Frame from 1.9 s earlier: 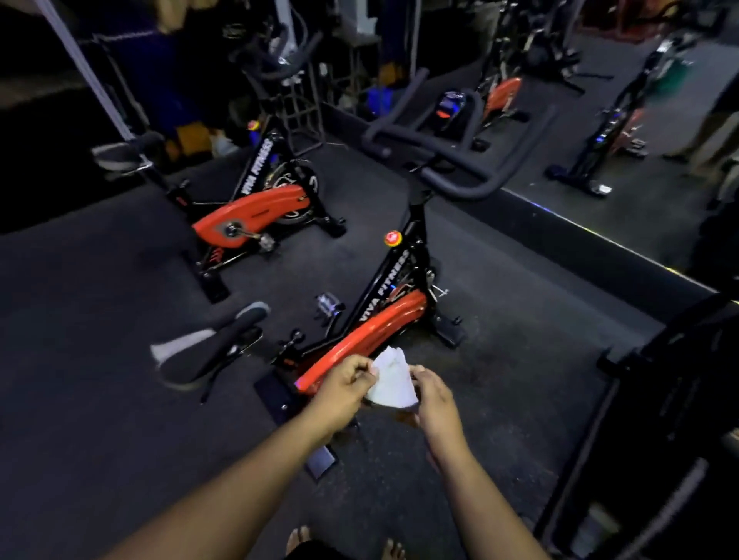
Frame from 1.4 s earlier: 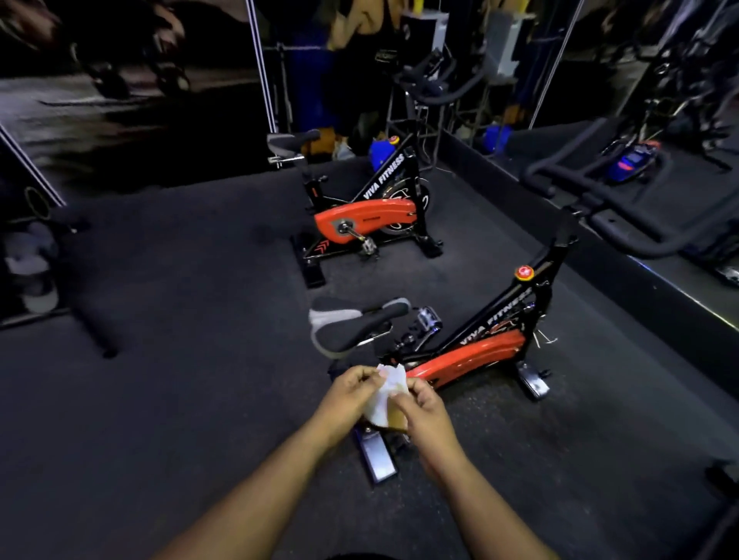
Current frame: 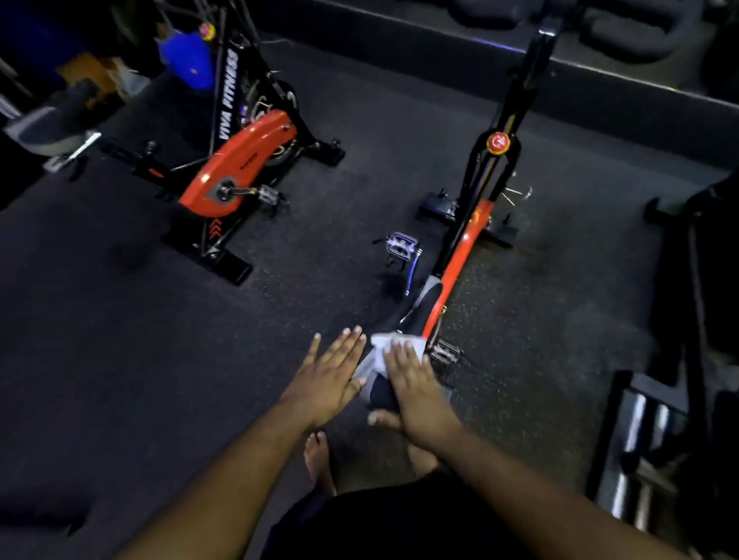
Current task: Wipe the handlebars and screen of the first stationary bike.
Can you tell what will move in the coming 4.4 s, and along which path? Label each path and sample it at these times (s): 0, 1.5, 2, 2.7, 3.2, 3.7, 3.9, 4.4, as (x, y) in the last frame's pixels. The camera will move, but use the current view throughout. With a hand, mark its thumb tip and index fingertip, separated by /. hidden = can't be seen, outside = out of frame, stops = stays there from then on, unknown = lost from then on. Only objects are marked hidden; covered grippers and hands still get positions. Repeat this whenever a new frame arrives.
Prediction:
white cleaning wipe: (395, 349) (377, 369) (376, 371) (408, 284) (348, 365) (376, 365) (385, 366) (407, 350)
left hand: (363, 376)/(360, 335) (357, 386)/(367, 340) (334, 379)/(357, 345) (321, 377)/(346, 349) (302, 332)/(323, 310) (346, 361)/(370, 325) (350, 366)/(371, 330) (354, 368)/(372, 330)
right hand: (366, 413)/(389, 346) (330, 406)/(390, 360) (308, 407)/(373, 370) (361, 312)/(413, 277) (279, 408)/(332, 362) (319, 395)/(383, 359) (325, 396)/(394, 363) (343, 384)/(413, 349)

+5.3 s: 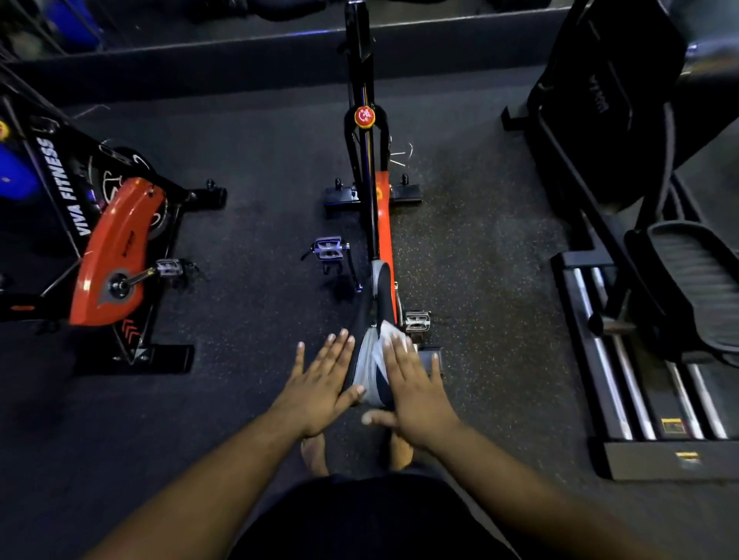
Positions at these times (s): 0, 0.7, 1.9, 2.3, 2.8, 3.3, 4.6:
white cleaning wipe: (393, 337) (370, 261) (398, 358) (357, 380) (283, 224) (266, 124) outside
left hand: (361, 384)/(347, 338) (331, 401)/(341, 362) (355, 337)/(387, 305) (317, 341)/(357, 316) (277, 219)/(282, 252) (265, 118)/(257, 119) outside
right hand: (359, 415)/(389, 342) (330, 305)/(381, 255) (329, 363)/(403, 355) (322, 409)/(351, 374) (269, 243)/(282, 223) (269, 124)/(303, 116) (255, 19)/outside

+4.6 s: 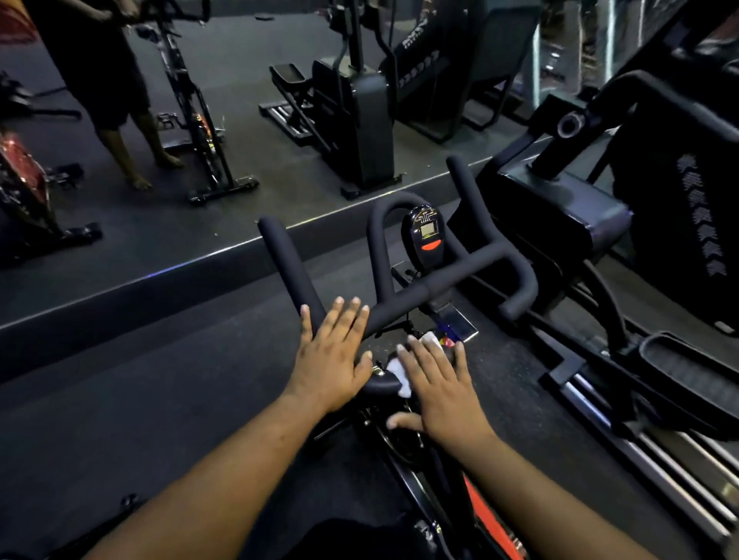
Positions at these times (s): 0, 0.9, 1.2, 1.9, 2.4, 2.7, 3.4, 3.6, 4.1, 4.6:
white cleaning wipe: (409, 366) (388, 384) (398, 380) (396, 375) (381, 369) (390, 374) (323, 267) (270, 234) (302, 278) (317, 322)
left hand: (367, 354)/(361, 311) (361, 354)/(360, 308) (360, 354)/(358, 310) (357, 357)/(357, 318) (336, 349)/(351, 324) (322, 346)/(365, 311) (285, 253)/(297, 212) (257, 222)/(269, 189) (256, 232)/(283, 201) (279, 248)/(290, 205)
right hand: (384, 416)/(405, 353) (365, 409)/(399, 376) (374, 398)/(408, 368) (337, 430)/(379, 374) (319, 381)/(380, 368) (333, 397)/(394, 376) (327, 293)/(330, 254) (274, 249)/(282, 216) (307, 295)/(310, 262) (319, 353)/(311, 333)

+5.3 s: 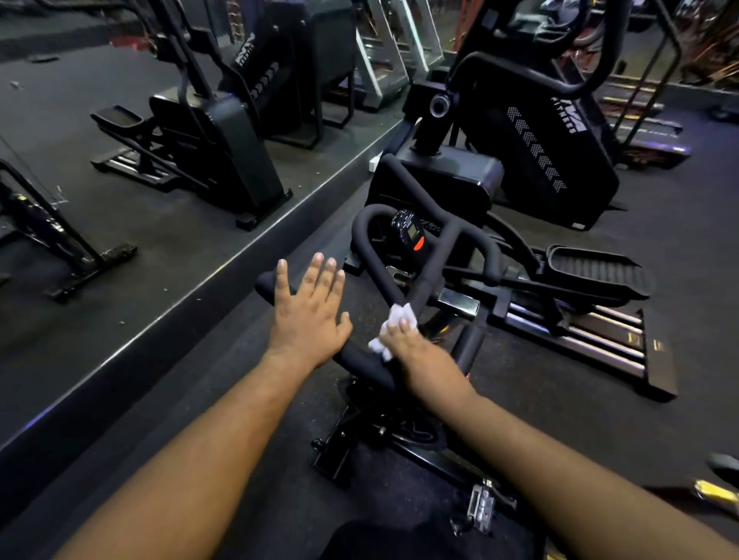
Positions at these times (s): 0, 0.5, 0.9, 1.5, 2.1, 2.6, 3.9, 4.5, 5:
white cleaning wipe: (395, 326) (411, 301) (388, 313) (380, 380) (417, 377) (410, 385) (365, 229) (405, 299) (361, 233)
left hand: (347, 309)/(338, 266) (346, 308)/(338, 266) (346, 307)/(338, 267) (345, 307)/(337, 266) (342, 310)/(338, 268) (386, 315)/(364, 283) (403, 317)/(361, 286) (398, 321)/(354, 281) (399, 319)/(353, 286)
right hand: (400, 355)/(382, 328) (413, 343)/(398, 304) (406, 338)/(384, 311) (393, 396)/(374, 382) (431, 403)/(413, 379) (421, 395)/(400, 385) (386, 248)/(361, 227) (430, 319)/(403, 315) (383, 259)/(375, 261)

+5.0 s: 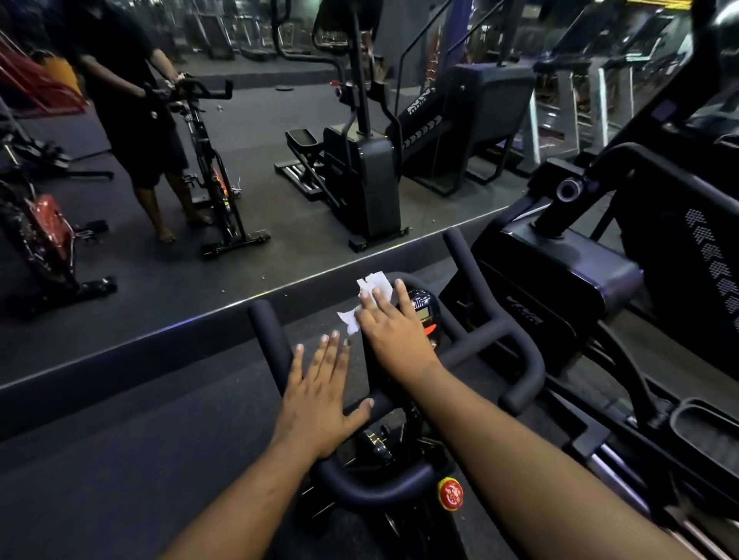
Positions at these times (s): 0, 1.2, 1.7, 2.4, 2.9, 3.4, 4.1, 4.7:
white cleaning wipe: (368, 296) (388, 379) (404, 374) (384, 389) (391, 384) (399, 404) (465, 341) (404, 383)
left hand: (369, 399)/(341, 344) (383, 407)/(362, 345) (397, 372)/(411, 382) (368, 374)/(371, 375) (379, 383)/(385, 372) (389, 388)/(392, 387) (364, 412)/(352, 366) (363, 418)/(343, 355)
right hand: (376, 330)/(375, 328) (406, 390)/(391, 386) (417, 344)/(410, 347) (392, 375)/(391, 369) (403, 389)/(390, 374) (427, 376)/(413, 364) (466, 353)/(462, 347) (386, 407)/(380, 375)

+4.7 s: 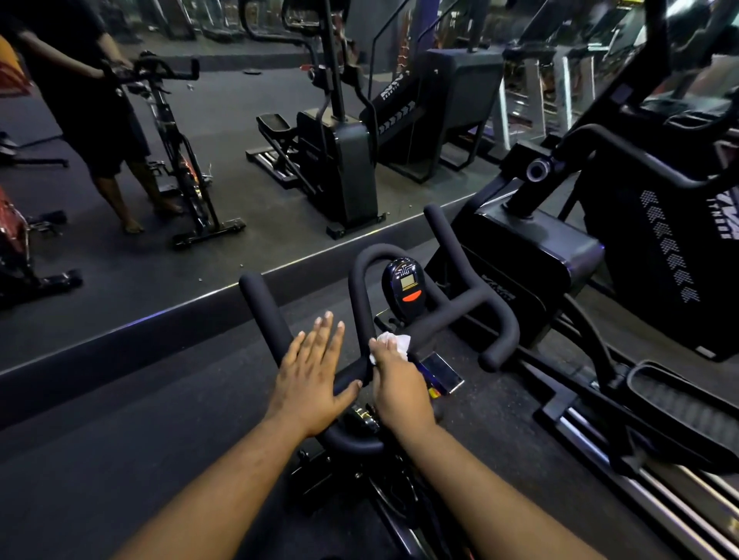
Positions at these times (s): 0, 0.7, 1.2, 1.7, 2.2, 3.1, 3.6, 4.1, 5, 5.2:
white cleaning wipe: (394, 345) (360, 364) (354, 277) (354, 261) (368, 337) (460, 296) (443, 317) (432, 323) (449, 329) (504, 325)
left hand: (357, 379)/(335, 322) (357, 383)/(335, 328) (357, 381)/(329, 325) (356, 382)/(331, 325) (357, 385)/(336, 327) (394, 357)/(352, 305) stops
right hand: (378, 367)/(371, 339) (377, 376)/(354, 354) (367, 318)/(356, 310) (370, 290)/(342, 258) (382, 370)/(359, 340) (455, 311)/(445, 300) (464, 333)/(443, 310) (422, 350)/(411, 324) (465, 347)/(448, 312) (512, 338)/(501, 314)

